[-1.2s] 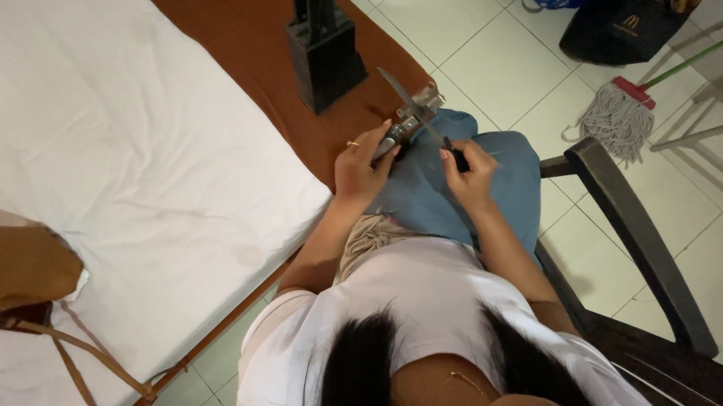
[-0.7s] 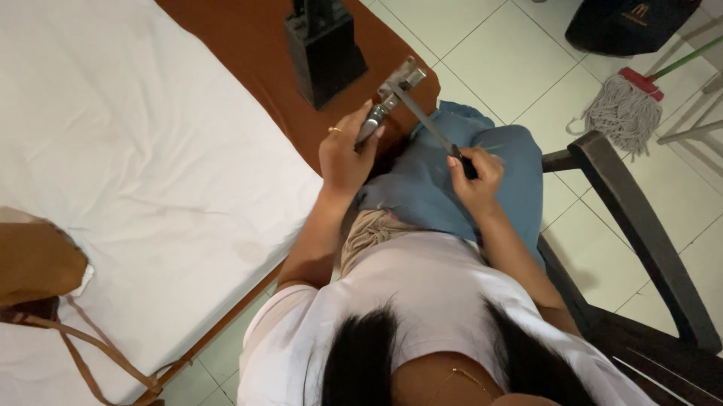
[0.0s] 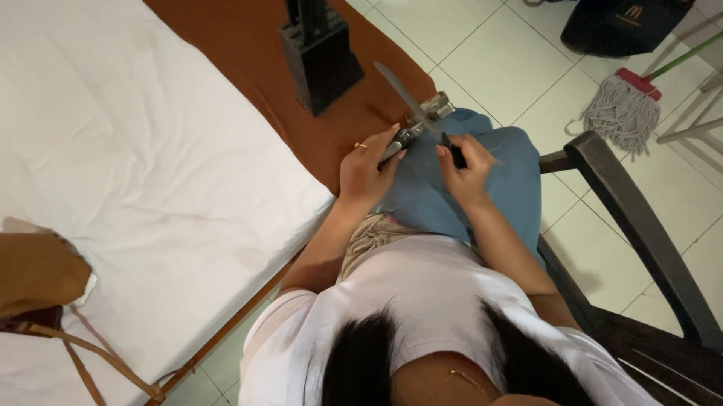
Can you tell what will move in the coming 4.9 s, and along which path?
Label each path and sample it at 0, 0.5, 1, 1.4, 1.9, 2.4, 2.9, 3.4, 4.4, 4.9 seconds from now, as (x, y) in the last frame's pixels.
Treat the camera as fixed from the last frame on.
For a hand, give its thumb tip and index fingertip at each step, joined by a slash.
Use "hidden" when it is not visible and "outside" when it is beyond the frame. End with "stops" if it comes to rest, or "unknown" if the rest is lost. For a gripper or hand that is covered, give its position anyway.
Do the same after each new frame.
silver handheld knife sharpener: (413, 129) (386, 108) (408, 127) (377, 107) (410, 129) (388, 112) (405, 125) (403, 125) (401, 120) (392, 117)
left hand: (406, 151)/(400, 128) (381, 134)/(370, 114) (399, 150)/(392, 126) (373, 133)/(360, 113) (399, 151)/(394, 127) (384, 138)/(372, 118) (396, 146)/(390, 124) (395, 147)/(388, 125) (393, 143)/(385, 121) (387, 141)/(379, 116)

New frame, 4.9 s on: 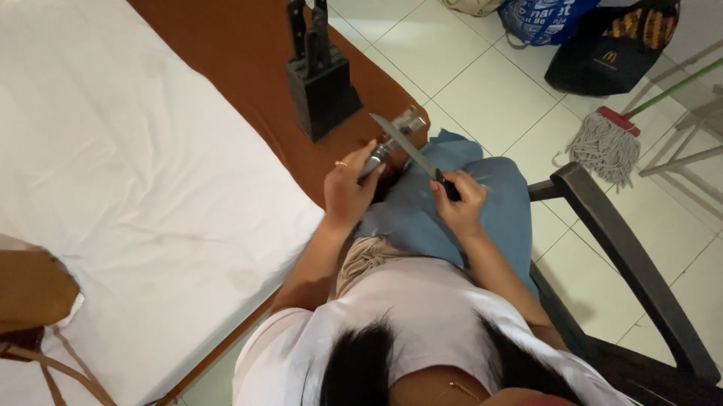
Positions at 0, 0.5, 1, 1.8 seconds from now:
silver handheld knife sharpener: (390, 144) (399, 154) (385, 144) (406, 166)
left hand: (385, 167)/(377, 143) (392, 173)/(386, 150) (381, 166)/(373, 144) (399, 185)/(396, 163)

